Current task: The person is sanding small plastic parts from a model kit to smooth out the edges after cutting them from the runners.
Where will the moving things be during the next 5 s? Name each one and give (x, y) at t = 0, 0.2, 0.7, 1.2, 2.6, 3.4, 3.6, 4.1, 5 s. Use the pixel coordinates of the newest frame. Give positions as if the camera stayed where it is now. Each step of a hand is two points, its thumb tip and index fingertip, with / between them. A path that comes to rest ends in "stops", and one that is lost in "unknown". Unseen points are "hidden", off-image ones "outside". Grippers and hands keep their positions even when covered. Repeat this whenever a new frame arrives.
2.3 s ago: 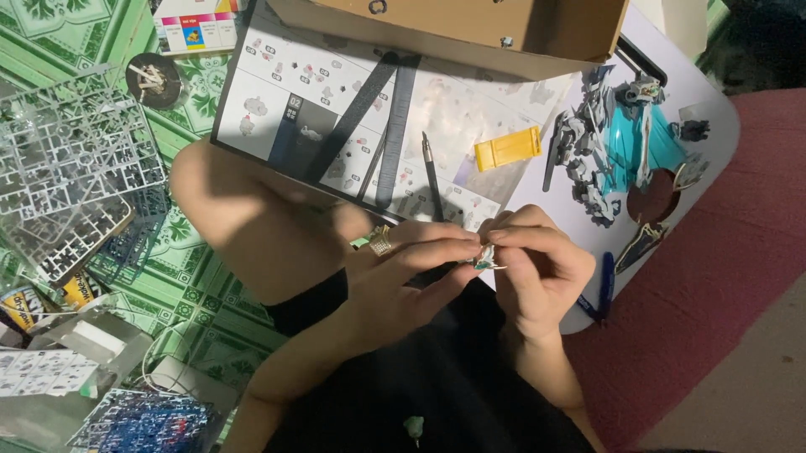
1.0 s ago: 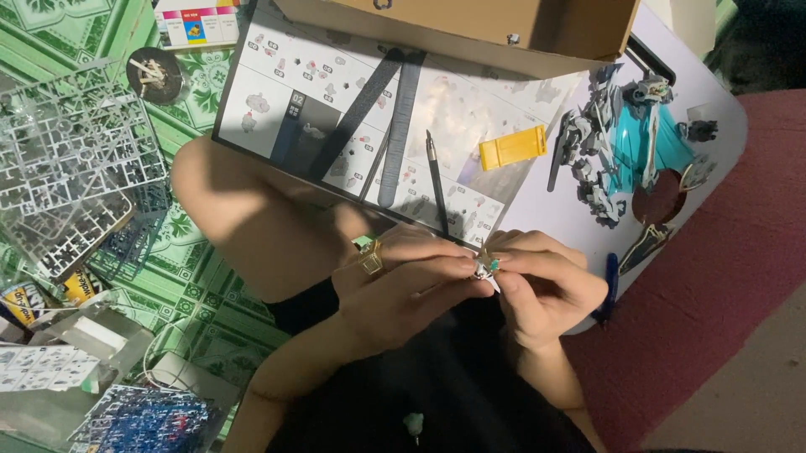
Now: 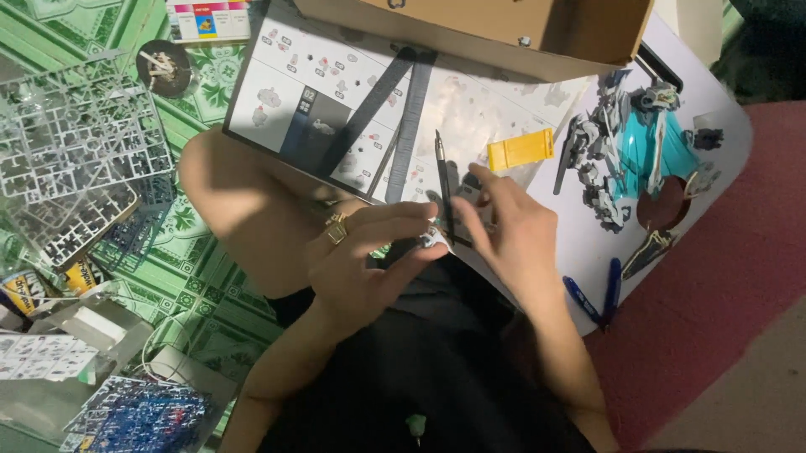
black hobby knife: (445, 186) (439, 184) (436, 196) (569, 306) (510, 383) (516, 385) (520, 383) (533, 393) (506, 380)
small white and teal model head: (431, 237) (427, 245) (411, 266) (425, 271) (431, 275) (433, 271) (434, 271) (439, 278) (432, 266)
left hand: (441, 247)/(428, 226) (438, 257)/(422, 234) (429, 283)/(417, 256) (434, 295)/(428, 258) (444, 294)/(420, 268) (442, 291)/(426, 270) (444, 290)/(431, 267) (447, 289)/(438, 266) (447, 286)/(433, 254)
right hand: (460, 194)/(475, 167) (442, 192)/(446, 157) (465, 174)/(447, 167) (524, 272)/(532, 257) (462, 329)/(465, 308) (461, 333)/(459, 310) (465, 319)/(461, 309) (474, 300)/(476, 301) (452, 297)/(466, 282)

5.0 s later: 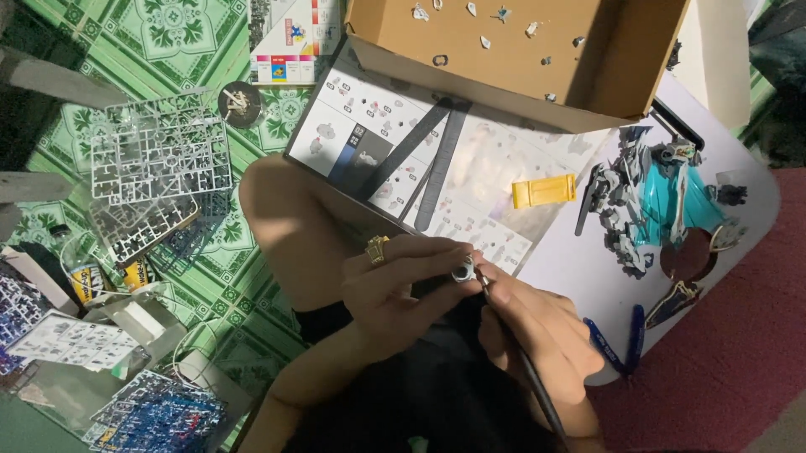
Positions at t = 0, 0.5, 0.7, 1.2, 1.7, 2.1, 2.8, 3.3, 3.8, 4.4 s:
black hobby knife: (525, 362) (511, 370) (509, 370) (502, 372) (502, 373) (513, 364) (570, 329) (570, 329) (572, 334) (583, 340)
small white and teal model head: (463, 271) (461, 273) (460, 273) (461, 277) (460, 277) (459, 276) (472, 278) (478, 280) (479, 282) (474, 291)
left hand: (475, 291)/(466, 258) (473, 292)/(460, 261) (473, 291)/(456, 267) (470, 296)/(456, 270) (469, 296)/(455, 270) (470, 299)/(451, 270) (468, 291)/(484, 259) (476, 290)/(481, 263) (480, 289)/(485, 264) (477, 300)/(486, 276)
right hand: (479, 302)/(493, 287) (478, 297)/(485, 298) (477, 296)/(482, 295) (477, 301)/(482, 300) (481, 297)/(483, 301) (486, 308)/(494, 295) (539, 320)/(531, 291) (534, 323)/(532, 296) (530, 322)/(531, 295) (536, 328)/(531, 302)

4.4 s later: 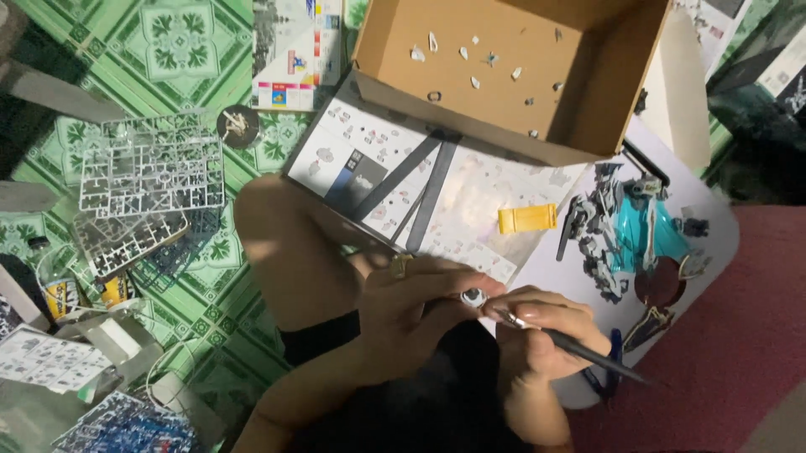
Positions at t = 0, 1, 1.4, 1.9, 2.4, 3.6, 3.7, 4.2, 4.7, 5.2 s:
black hobby knife: (573, 346) (583, 341) (584, 337) (581, 343) (555, 361) (572, 355) (588, 356) (584, 345) (586, 347) (594, 354)
small white and teal model head: (474, 297) (490, 298) (494, 295) (489, 296) (482, 294) (478, 298) (477, 298) (481, 287) (489, 293) (493, 300)
left hand: (476, 307)/(485, 283) (484, 312)/(497, 287) (484, 308)/(501, 284) (488, 317)/(493, 292) (487, 325)/(472, 302) (477, 324)/(474, 291) (471, 318)/(477, 285) (482, 311)/(489, 268) (487, 313)/(499, 277) (489, 315)/(504, 282)
right hand: (530, 335)/(525, 311) (537, 328)/(533, 307) (539, 324)/(534, 304) (539, 333)/(539, 312) (506, 330)/(524, 312) (538, 343)/(546, 320) (553, 345)/(550, 317) (526, 320)/(542, 304) (530, 327)/(540, 308) (534, 328)/(542, 310)

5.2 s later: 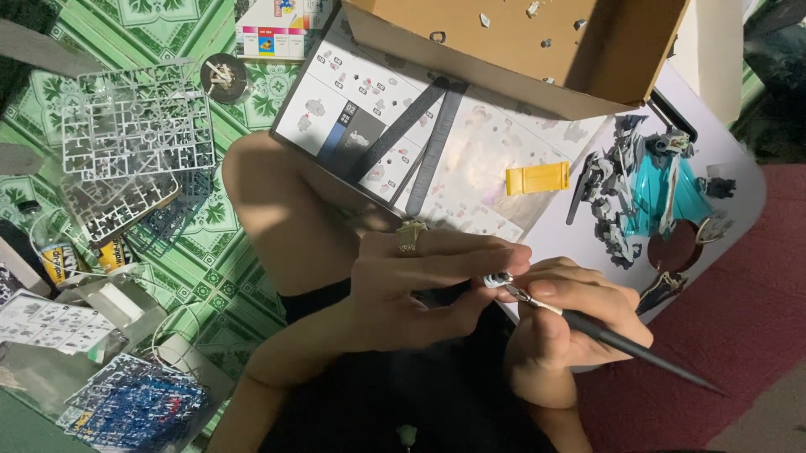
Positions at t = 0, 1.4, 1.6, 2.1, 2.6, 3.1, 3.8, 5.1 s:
black hobby knife: (607, 336) (620, 333) (616, 335) (608, 332) (612, 332) (610, 329) (606, 331) (530, 327)
small white and teal model head: (497, 279) (509, 285) (512, 284) (509, 282) (518, 287) (516, 285) (515, 276) (446, 278)
left hand: (493, 295)/(510, 261) (495, 301)/(523, 258) (493, 298)/(521, 258) (487, 294)/(517, 256) (491, 292)/(526, 256) (490, 297)/(524, 255) (493, 293)/(525, 245) (422, 287)/(423, 269)
right hand: (540, 308)/(550, 287) (544, 308)/(547, 284) (548, 315)/(548, 289) (546, 307)/(550, 286) (549, 308)/(551, 286) (548, 311)/(547, 282) (541, 315)/(542, 282) (469, 283)/(474, 266)

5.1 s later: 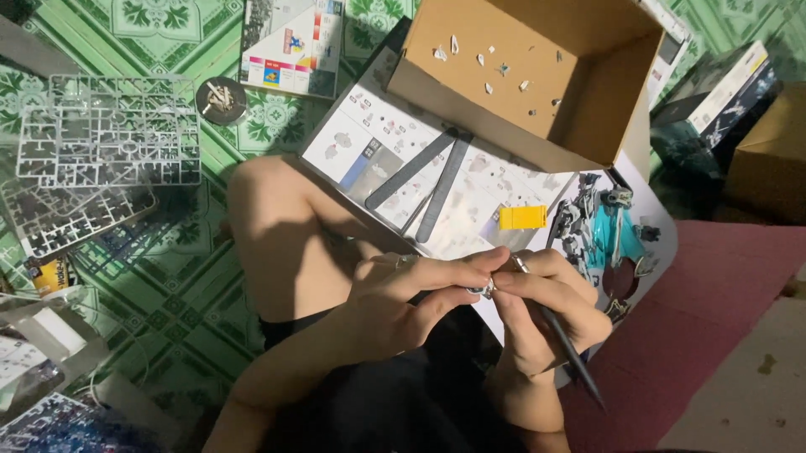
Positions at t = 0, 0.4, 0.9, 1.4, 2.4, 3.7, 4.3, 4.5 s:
black hobby knife: (557, 327) (568, 324) (582, 317) (539, 279) (475, 222) stops
small white and teal model head: (482, 288) (501, 284) (527, 295) (499, 269) (500, 269) (482, 258) (487, 272) (487, 271)
left hand: (466, 295)/(473, 277) (489, 290)/(499, 276) (525, 304)/(535, 285) (502, 287)/(501, 256) (499, 276)/(508, 261) (473, 265)/(482, 258) (487, 276)/(489, 264) (488, 270)/(491, 255)
right hand: (493, 295)/(500, 280) (503, 292)/(513, 278) (526, 299)/(533, 288) (506, 229)/(497, 213) (502, 281)/(503, 260) (490, 269)/(491, 248) (489, 282)/(487, 284) (486, 281)/(484, 286)

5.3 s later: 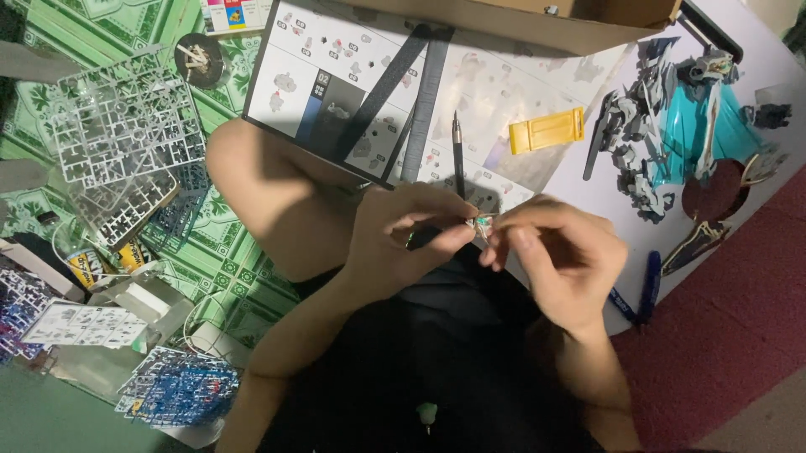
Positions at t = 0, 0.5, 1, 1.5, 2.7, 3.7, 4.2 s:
small white and teal model head: (480, 223) (491, 217) (483, 219) (477, 187) (480, 148) (484, 133) (487, 124)
tiny white plastic piece: hidden hidden hidden hidden hidden (529, 178) (506, 172)
left hand: (470, 231)/(474, 208) (479, 227)/(486, 200) (479, 231)/(479, 198) (483, 193)/(485, 174) (480, 154)/(483, 142) (494, 140)/(507, 119) (502, 177)/(503, 161)
right hand: (506, 226)/(497, 230) (502, 213)/(494, 203) (491, 210)/(488, 211) (489, 189)/(489, 176) (486, 154)/(491, 147) (529, 176)/(526, 165) (506, 175)/(504, 161)

